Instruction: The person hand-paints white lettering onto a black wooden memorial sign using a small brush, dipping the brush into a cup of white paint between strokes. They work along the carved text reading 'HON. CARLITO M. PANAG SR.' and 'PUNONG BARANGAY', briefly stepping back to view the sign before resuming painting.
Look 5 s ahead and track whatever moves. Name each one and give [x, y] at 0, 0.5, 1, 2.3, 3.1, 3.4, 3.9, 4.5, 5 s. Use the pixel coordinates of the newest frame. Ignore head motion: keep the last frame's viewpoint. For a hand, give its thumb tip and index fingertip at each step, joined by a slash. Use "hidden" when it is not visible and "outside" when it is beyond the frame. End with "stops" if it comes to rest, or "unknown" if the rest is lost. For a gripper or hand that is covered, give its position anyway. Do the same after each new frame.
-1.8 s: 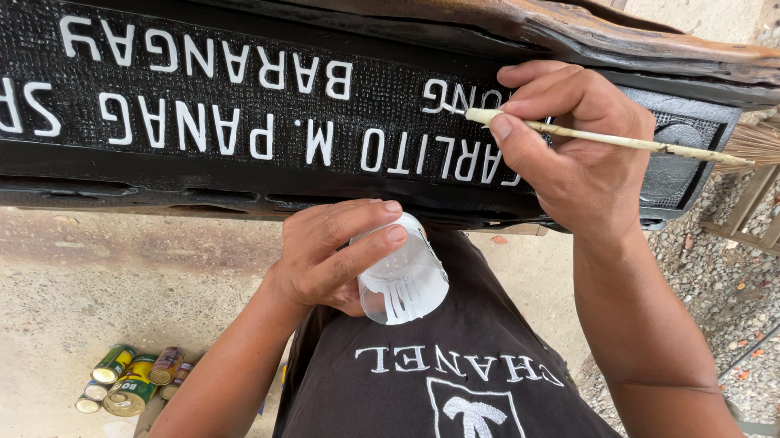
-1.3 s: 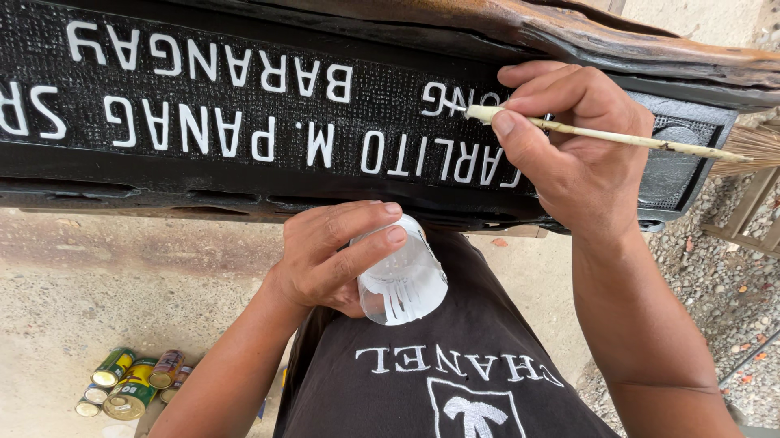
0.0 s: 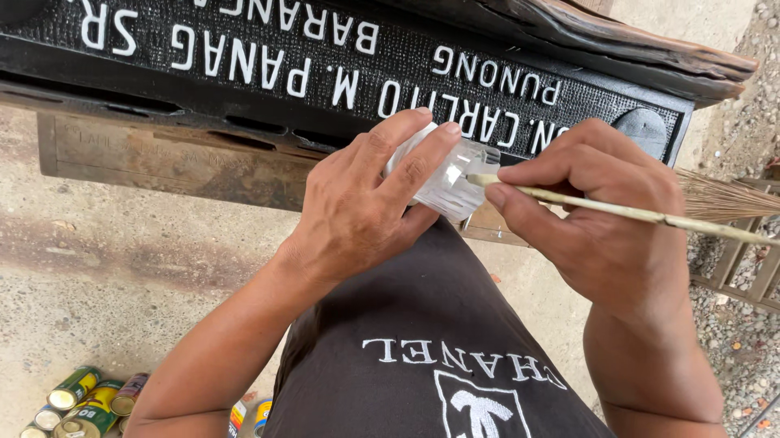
thin paintbrush with pale handle: [628, 212] [632, 218] [641, 217] [568, 71] [568, 70] [570, 72] [572, 71] [580, 68] [642, 68]
clear plastic cup of white paint: [446, 173] [437, 189] [434, 185] [413, 201] stops
left hand: [445, 193]/[444, 131] [435, 206]/[434, 144] [439, 206]/[431, 138] [423, 221]/[417, 164] [423, 222]/[418, 163] [426, 218]/[416, 162] [424, 222]/[417, 163] [423, 218]/[417, 161] [420, 224]/[417, 160]
right hand: [491, 183]/[509, 170] [531, 207]/[541, 195] [569, 212]/[570, 211] [485, 69]/[498, 61] [485, 69]/[497, 62] [485, 69]/[500, 65] [491, 70]/[505, 64] [496, 64]/[511, 62] [596, 60]/[606, 62]

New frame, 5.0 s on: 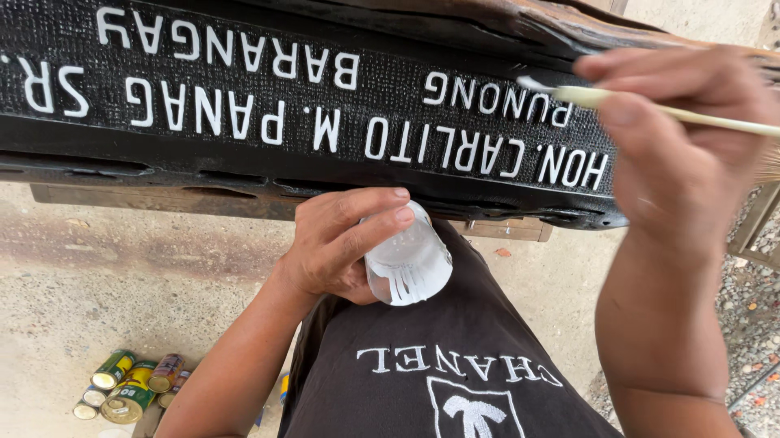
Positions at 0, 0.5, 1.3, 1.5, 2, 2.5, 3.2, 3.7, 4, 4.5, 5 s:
thin paintbrush with pale handle: [670, 113] [696, 315] [612, 296] [661, 316] [685, 322] [703, 241] [618, 113] [606, 115] [606, 115] [602, 117] [604, 122]
clear plastic cup of white paint: [406, 255] [438, 250] [464, 257] [465, 259] [468, 250] [450, 263] [438, 259] stops
left hand: [415, 280]/[409, 214] [454, 257]/[434, 206] [469, 265]/[475, 233] [469, 268]/[463, 232] [469, 263]/[470, 213] [466, 278]/[454, 216] [453, 284]/[448, 217] [449, 282]/[448, 217] [452, 277]/[448, 219] [451, 281]/[448, 217] [447, 283]/[448, 217]
right hand: [615, 100]/[627, 100] [634, 285]/[655, 282] [495, 267]/[514, 257] [562, 287]/[575, 276] [613, 306]/[619, 290] [631, 213]/[632, 208] [527, 92]/[542, 86] [514, 93]/[533, 90] [514, 93]/[533, 90] [513, 97]/[532, 96] [510, 101]/[530, 104]

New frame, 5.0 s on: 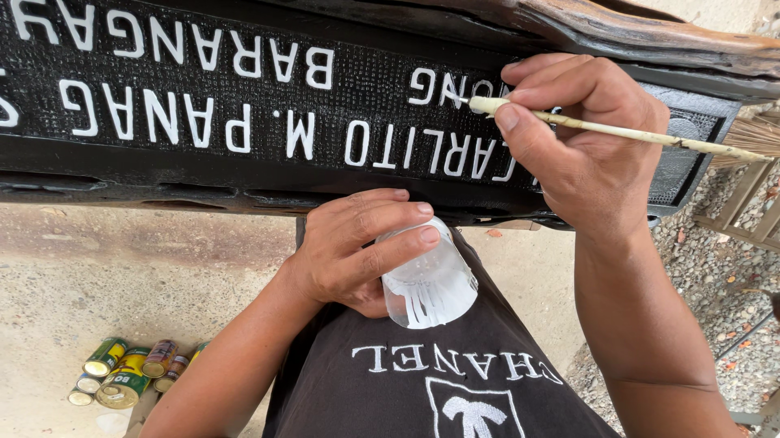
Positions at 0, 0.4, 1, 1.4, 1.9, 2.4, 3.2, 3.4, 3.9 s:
thin paintbrush with pale handle: [609, 130] [609, 133] [606, 133] [605, 135] [607, 125] [605, 124] [606, 134] [681, 176] [661, 357]
clear plastic cup of white paint: [428, 276] [428, 277] [427, 277] [427, 277] [427, 276] [427, 277] [426, 277] [430, 272] [456, 258]
left hand: [436, 301]/[436, 232] [435, 307]/[437, 234] [437, 304]/[437, 233] [439, 304]/[437, 235] [436, 305]/[434, 234] [437, 303]/[435, 234] [435, 302]/[433, 232] [451, 299]/[438, 224] [463, 265]/[459, 231]
right hand: [505, 104]/[528, 106] [499, 102]/[523, 108] [502, 104]/[524, 107] [498, 107]/[519, 110] [508, 92]/[532, 88] [508, 92]/[531, 88] [502, 106]/[525, 105] [592, 149]/[609, 147] [516, 298]/[544, 284]

